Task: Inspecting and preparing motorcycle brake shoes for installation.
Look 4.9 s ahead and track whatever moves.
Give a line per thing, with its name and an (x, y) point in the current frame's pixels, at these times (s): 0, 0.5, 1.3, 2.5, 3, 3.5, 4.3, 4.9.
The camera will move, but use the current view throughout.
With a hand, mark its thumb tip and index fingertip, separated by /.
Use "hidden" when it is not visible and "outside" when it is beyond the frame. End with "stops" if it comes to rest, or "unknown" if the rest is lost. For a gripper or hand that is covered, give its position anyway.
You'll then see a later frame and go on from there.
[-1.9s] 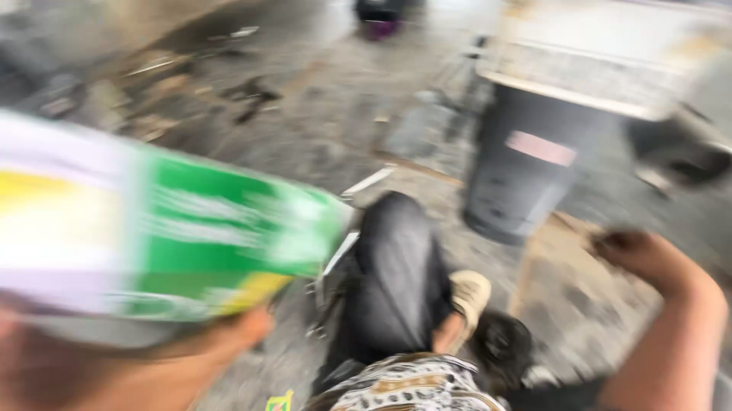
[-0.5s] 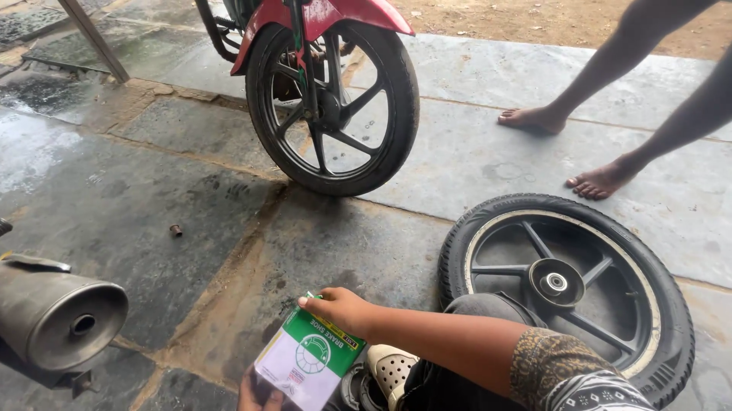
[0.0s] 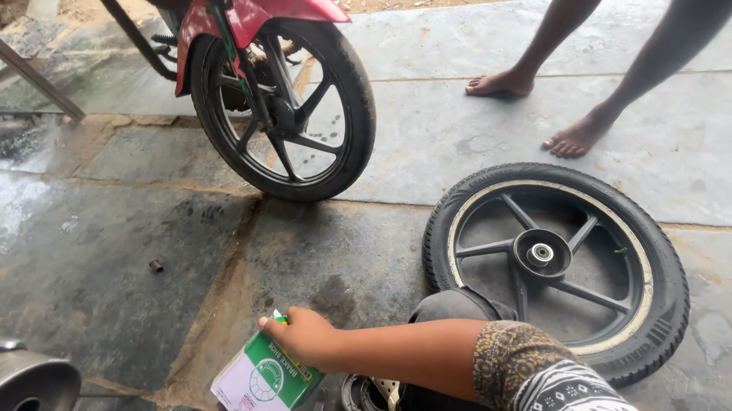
green and lilac brake shoe box: (265, 377) (274, 380) (281, 389) (271, 374) (269, 382) outside (286, 404) (275, 387)
right hand: (262, 323)/(284, 333) (265, 318)/(275, 337) (258, 333)/(277, 343) (253, 328)/(268, 335) (247, 334)/(265, 337) (232, 404)/(258, 374) (247, 377)/(278, 365) (250, 350)/(269, 347)

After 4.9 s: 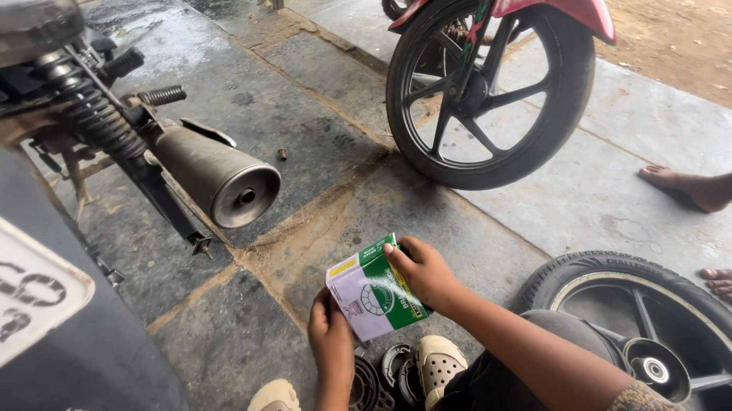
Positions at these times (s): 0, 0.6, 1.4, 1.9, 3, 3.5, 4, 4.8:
green and lilac brake shoe box: (376, 291) (387, 314) (392, 298) (407, 305) (374, 285) (377, 284) (381, 278) (440, 230)
curved metal brake shoe: hidden hidden hidden hidden hidden (340, 280) (340, 279) (314, 293)
left hand: (336, 301)/(333, 286) (340, 300)/(375, 291) (356, 309)/(381, 296) (377, 308)/(378, 291) (327, 278)/(337, 278) (313, 276)/(336, 270) (286, 294)/(315, 277) (264, 306)/(289, 297)
right hand: (386, 248)/(388, 257) (384, 276)/(398, 272) (378, 315)/(395, 293) (393, 290)/(404, 283) (420, 250)/(419, 235) (404, 273)/(418, 252) (412, 276)/(414, 246) (459, 213)/(466, 192)

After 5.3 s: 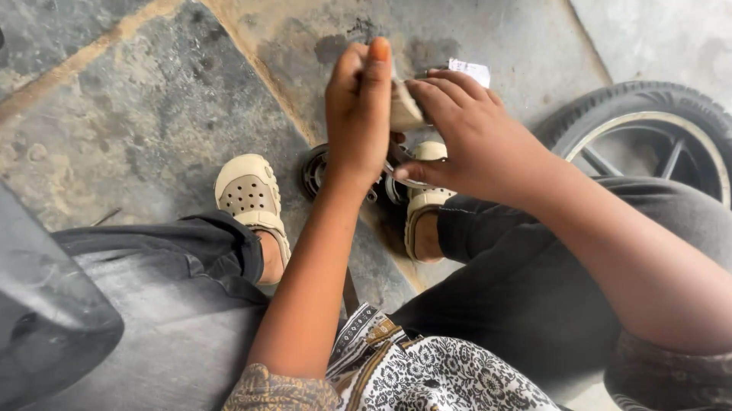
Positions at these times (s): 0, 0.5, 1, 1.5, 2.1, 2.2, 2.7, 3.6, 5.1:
curved metal brake shoe: (404, 106) (398, 116) (424, 77) (536, 11) (520, 48) (505, 46) (501, 55) (471, 60) (486, 105)
curved metal brake shoe: (397, 158) (386, 174) (386, 119) (392, 92) (393, 98) (396, 99) (397, 97) (384, 104) (399, 103)
left hand: (372, 55)/(384, 78) (329, 38)/(367, 59) (342, 35)/(380, 65) (363, 26)/(389, 29) (374, 37)/(399, 12) (379, 39)/(402, 15) (377, 37)/(397, 10) (387, 36)/(395, 21) (431, 133)/(431, 79)
right hand: (408, 167)/(421, 77) (391, 169)/(397, 121) (404, 131)/(413, 78) (536, 20)/outside (554, 28)/(467, 61) (546, 31)/(464, 45) (537, 36)/(462, 70) (481, 42)/(440, 17) (486, 142)/(478, 58)

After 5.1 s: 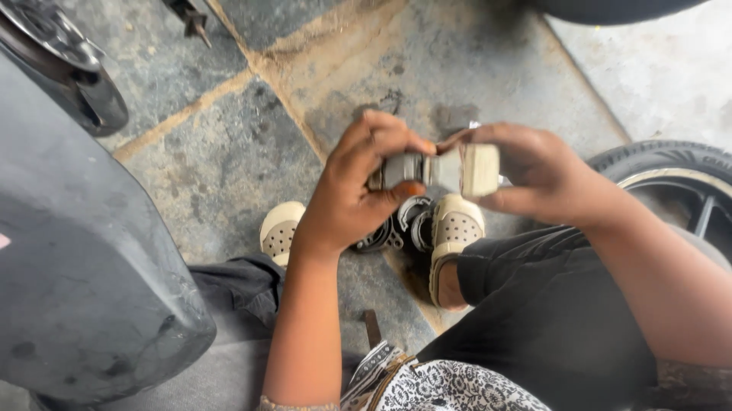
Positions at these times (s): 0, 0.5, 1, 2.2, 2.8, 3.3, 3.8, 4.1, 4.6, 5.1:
curved metal brake shoe: (471, 170) (507, 192) (548, 142) (530, 136) (526, 144) (525, 146) (494, 149) (487, 144) (483, 145) (492, 154)
curved metal brake shoe: (400, 171) (419, 130) (426, 140) (430, 129) (432, 140) (414, 142) (399, 145) (393, 174) (404, 153) (428, 178)
left hand: (426, 193)/(425, 152) (454, 198)/(474, 182) (506, 246)/(516, 245) (493, 212)/(511, 205) (463, 190)/(438, 87) (426, 124)/(425, 83) (421, 128)/(424, 108) (411, 121)/(423, 94) (448, 151)/(406, 93) (464, 184)/(457, 138)
right hand: (476, 200)/(461, 136) (504, 213)/(499, 161) (513, 193)/(520, 179) (568, 100)/(482, 112) (546, 119)/(474, 106) (540, 123)/(502, 98) (502, 148)/(488, 109) (485, 152)/(480, 106) (487, 174)/(472, 122) (496, 176)/(478, 121)

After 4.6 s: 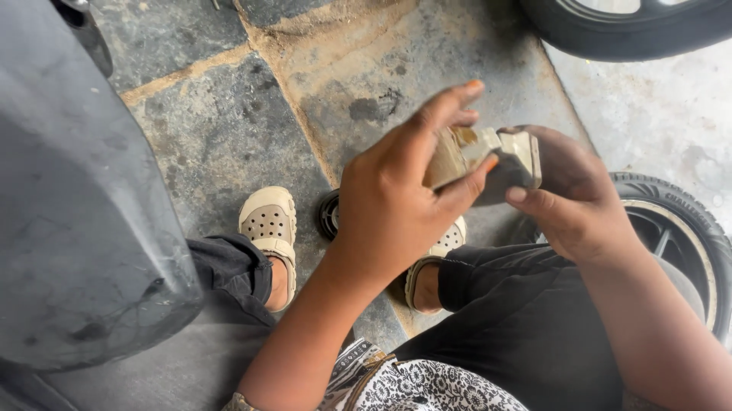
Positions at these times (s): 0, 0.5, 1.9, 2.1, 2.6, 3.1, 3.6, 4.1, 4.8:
curved metal brake shoe: (517, 162) (523, 173) (483, 148) (486, 145) (505, 148) (495, 145) (495, 139) (493, 137) (495, 145)
curved metal brake shoe: (450, 160) (471, 190) (396, 180) (396, 176) (406, 181) (394, 168) (393, 174) (404, 176) (380, 169)
left hand: (497, 165)/(470, 94) (509, 203)/(514, 154) (417, 123)/(414, 105) (417, 122)/(415, 103) (409, 120)/(424, 96) (327, 124)/(441, 98) (341, 125)/(446, 101) (376, 119)/(458, 102) (368, 123)/(413, 126)
right hand: (518, 193)/(507, 136) (522, 196)/(514, 135) (458, 199)/(474, 134) (444, 218)/(475, 127) (455, 218)/(483, 129) (466, 208)/(467, 143) (478, 189)/(477, 128) (497, 165)/(500, 143) (495, 189)/(514, 132)

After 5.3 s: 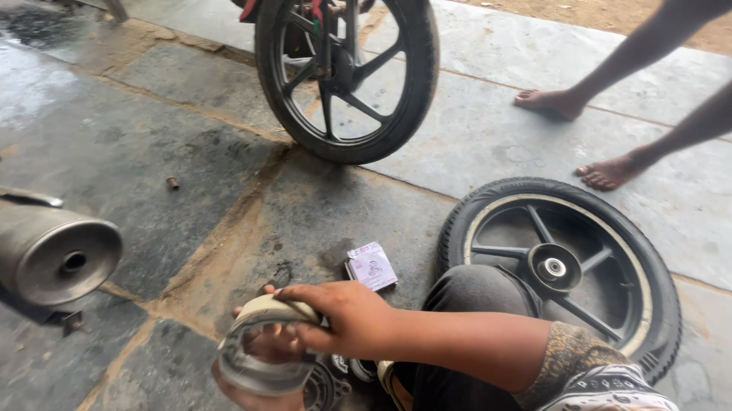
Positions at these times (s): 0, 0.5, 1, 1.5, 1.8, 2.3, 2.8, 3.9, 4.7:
curved metal brake shoe: (278, 309) (291, 314) (279, 291) (272, 313) (265, 313) (273, 305) (272, 304) (258, 311) (257, 294)
curved metal brake shoe: (254, 371) (267, 366) (281, 360) (278, 368) (275, 372) (273, 370) (274, 373) (261, 380) (254, 376)
right hand: (297, 336)/(280, 295) (303, 338)/(290, 301) (308, 311)/(292, 277) (303, 323)/(283, 295) (300, 324)/(277, 295) (304, 315)/(285, 290) (301, 315)/(285, 289) (293, 345)/(272, 292) (275, 337)/(264, 274)

